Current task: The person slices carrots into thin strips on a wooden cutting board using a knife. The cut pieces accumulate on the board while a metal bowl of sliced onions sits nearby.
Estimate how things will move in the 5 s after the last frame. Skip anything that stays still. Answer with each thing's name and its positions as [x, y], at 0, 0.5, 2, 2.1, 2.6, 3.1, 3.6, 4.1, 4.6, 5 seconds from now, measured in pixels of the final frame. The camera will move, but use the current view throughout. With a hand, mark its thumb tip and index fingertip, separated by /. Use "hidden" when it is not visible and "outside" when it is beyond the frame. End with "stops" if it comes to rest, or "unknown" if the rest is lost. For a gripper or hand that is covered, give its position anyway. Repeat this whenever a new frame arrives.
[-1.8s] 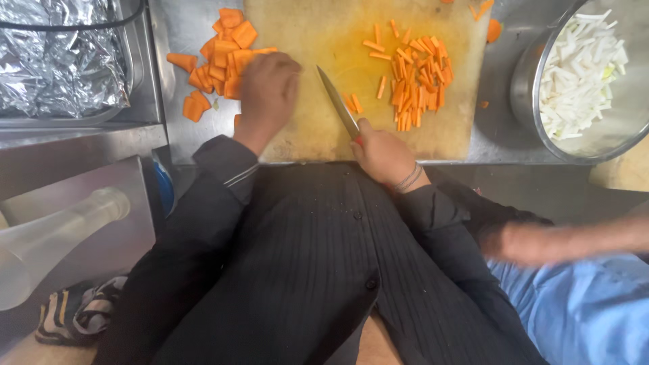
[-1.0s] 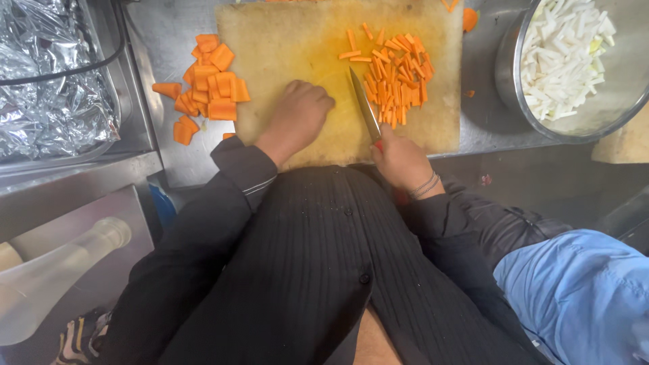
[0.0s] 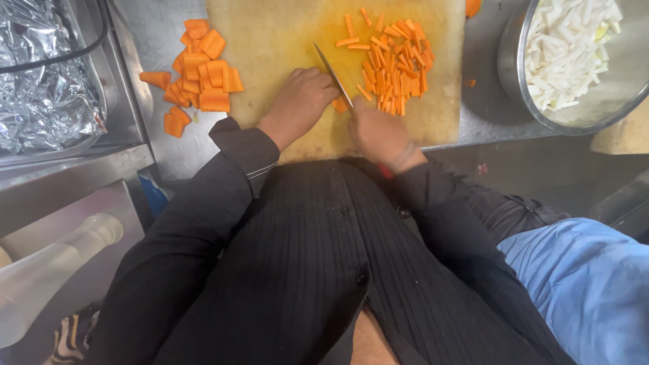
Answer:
red-handled knife: [347, 101] [345, 100] [317, 121] [321, 121] [358, 103] [347, 120] [328, 101] [325, 91] [322, 86] [357, 103]
carrot slice: [339, 103] [339, 104] hidden hidden [309, 86] [313, 94] [318, 100] [320, 97] [320, 97] [360, 82]
left hand: [328, 99]/[338, 95] [328, 102]/[334, 97] [341, 71]/[341, 52] [344, 71]/[346, 53] [300, 99]/[308, 81] [307, 99]/[309, 92] [308, 98]/[315, 92] [308, 96]/[313, 91] [287, 84]/[295, 75] [228, 84]/[226, 56]
right hand: [350, 119]/[360, 113] [345, 119]/[355, 111] [321, 146]/[325, 130] [325, 144]/[329, 132] [361, 137]/[362, 100] [351, 138]/[358, 122] [333, 118]/[339, 110] [330, 110]/[340, 100] [326, 108]/[336, 94] [355, 118]/[367, 100]

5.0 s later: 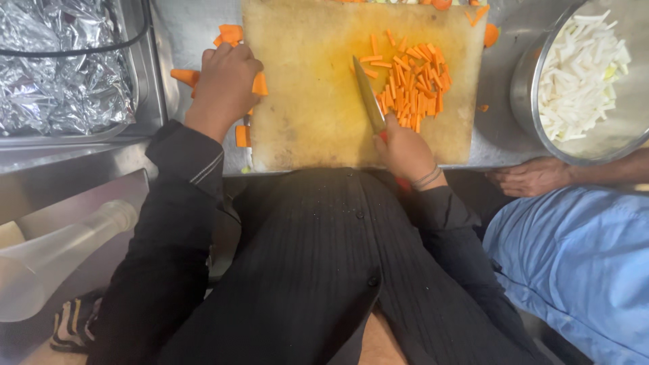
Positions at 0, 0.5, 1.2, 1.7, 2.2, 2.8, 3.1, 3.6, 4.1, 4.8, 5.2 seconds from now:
red-handled knife: [377, 122] [369, 130] [350, 119] [345, 120] [340, 111] [376, 127] [378, 139] [349, 117] [357, 137] [349, 126] [340, 111]
carrot slice: [259, 83] [340, 123] [342, 125] [339, 126] [336, 122] [379, 104] hidden hidden hidden hidden hidden
carrot slice: hidden [246, 78] [246, 78] [246, 78] [246, 78] [313, 114] [343, 121] [343, 124] [337, 121] stops
left hand: [257, 95]/[259, 69] [343, 136]/[337, 118] [332, 124]/[339, 117] [331, 123]/[334, 118] [304, 96]/[307, 90] [307, 116]/[327, 99] [331, 127]/[338, 119] [331, 124]/[335, 123] [329, 124]/[334, 121] [330, 123]/[331, 122] [325, 123]/[327, 120]
right hand: [375, 136]/[387, 120] [370, 151]/[380, 141] [353, 140]/[365, 131] [346, 137]/[357, 125] [340, 130]/[350, 118] [376, 146]/[388, 133] [379, 158]/[386, 149] [358, 136]/[365, 128] [358, 151]/[367, 140] [352, 145]/[361, 133] [343, 125]/[352, 114]

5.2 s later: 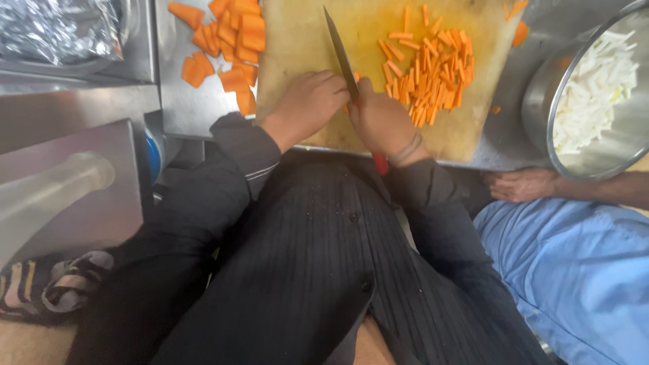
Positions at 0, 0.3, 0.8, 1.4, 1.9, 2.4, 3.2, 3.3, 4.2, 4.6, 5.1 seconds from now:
red-handled knife: [353, 89] [360, 113] [380, 115] [379, 123] [377, 125] [371, 110] [361, 116] [360, 116] [349, 129] [386, 113] [377, 112]
carrot slice: [348, 104] [358, 85] [388, 87] hidden hidden hidden hidden hidden hidden hidden hidden
carrot slice: hidden hidden hidden [345, 95] [359, 104] [355, 103] [350, 110] [352, 110] [360, 102] [389, 87] hidden
carrot slice: hidden hidden hidden hidden hidden hidden hidden hidden hidden [239, 14] [237, 28]
left hand: [337, 100]/[340, 97] [265, 47]/[264, 5] [282, 53]/[290, 35] [345, 106]/[349, 96] [349, 118]/[362, 101] [353, 118]/[364, 104] [341, 110]/[347, 105] [339, 109]/[346, 104] [287, 74]/[287, 65] [237, 29]/[238, 7] [241, 45]/[235, 22]
right hand: [353, 105]/[365, 94] [359, 135]/[370, 124] [376, 132]/[389, 123] [374, 132]/[386, 123] [373, 145]/[385, 141] [367, 132]/[377, 127] [359, 136]/[370, 127] [358, 137]/[368, 129] [354, 144]/[362, 134] [383, 134]/[394, 122] [371, 123]/[382, 124]

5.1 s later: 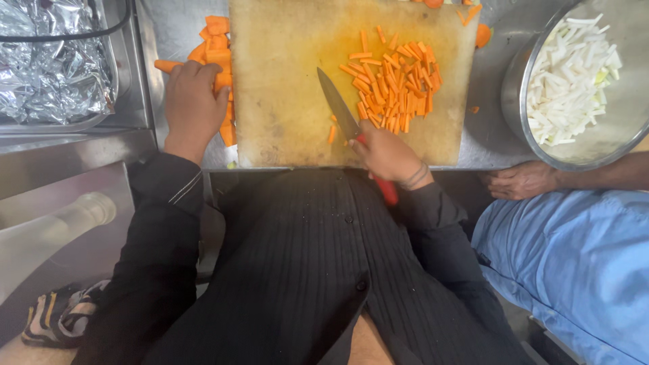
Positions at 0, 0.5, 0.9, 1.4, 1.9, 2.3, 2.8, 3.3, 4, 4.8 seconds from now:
red-handled knife: [355, 134] [357, 134] [343, 158] [368, 149] [355, 143] [343, 128] [339, 136] [337, 130] [358, 114] [346, 145]
carrot slice: [222, 78] [221, 77] [249, 83] [324, 119] [328, 110] [332, 103] [330, 111] [325, 123] [323, 110] [336, 113]
left hand: [227, 91]/[220, 73] [222, 88]/[217, 73] [249, 86]/[241, 75] [305, 133]/[315, 123] [325, 123]/[326, 122] [324, 122]/[324, 118] [320, 125]/[320, 122] [314, 121]/[316, 120] [299, 120]/[303, 113] [272, 99]/[277, 89]
right hand: [351, 145]/[362, 144] [354, 145]/[366, 138] [349, 171]/[353, 155] [366, 164]/[375, 155] [356, 158]/[365, 152] [345, 145]/[355, 138] [340, 147]/[349, 137] [336, 145]/[347, 133] [350, 135]/[364, 119] [344, 164]/[352, 154]

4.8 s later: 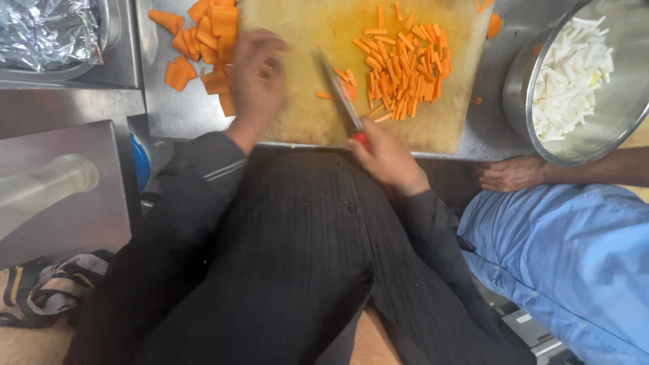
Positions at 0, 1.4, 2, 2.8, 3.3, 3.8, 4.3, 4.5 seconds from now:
red-handled knife: [353, 122] [356, 118] [349, 123] [345, 120] [339, 111] [333, 91] [337, 109] [363, 108]
carrot slice: hidden [322, 96] [327, 99] [333, 87] [334, 84] [334, 80] [335, 85] [369, 82]
left hand: [277, 62]/[285, 50] [314, 95]/[322, 89] [315, 99]/[322, 96] [316, 101]/[318, 98] [316, 101]/[319, 97] [316, 104]/[320, 98] [225, 38]/[221, 4] [237, 38]/[238, 20]
right hand: [350, 143]/[359, 132] [356, 138]/[368, 128] [345, 137]/[357, 130] [343, 134]/[352, 122] [334, 128]/[345, 115] [329, 110]/[340, 95] [335, 125]/[346, 108] [359, 124]/[372, 112]

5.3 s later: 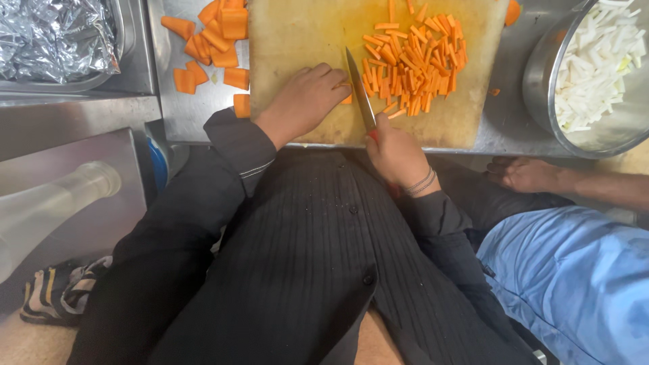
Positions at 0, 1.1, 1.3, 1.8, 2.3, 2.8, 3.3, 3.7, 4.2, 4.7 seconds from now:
red-handled knife: [369, 122] [367, 137] [363, 134] [357, 128] [347, 93] [345, 92] [399, 143] [394, 134] [378, 134] [375, 127]
carrot slice: [346, 98] [346, 107] [344, 107] [341, 95] [338, 83] [335, 70] [349, 61] [316, 65] [325, 85] [344, 91]
left hand: [333, 101]/[346, 91] [331, 111]/[337, 104] [328, 110]/[337, 104] [325, 111]/[335, 104] [319, 77]/[328, 66] [321, 80]/[330, 69] [340, 81]/[351, 69] [319, 76]/[321, 51] [305, 90]/[318, 84] [331, 90]/[340, 85]
right hand: [367, 139]/[380, 129] [368, 157]/[380, 147] [364, 151]/[375, 144] [357, 146]/[369, 137] [347, 111]/[360, 102] [340, 107]/[353, 96] [407, 162]/[404, 155] [391, 148]/[401, 140] [378, 149]/[388, 140] [377, 145]/[387, 139]

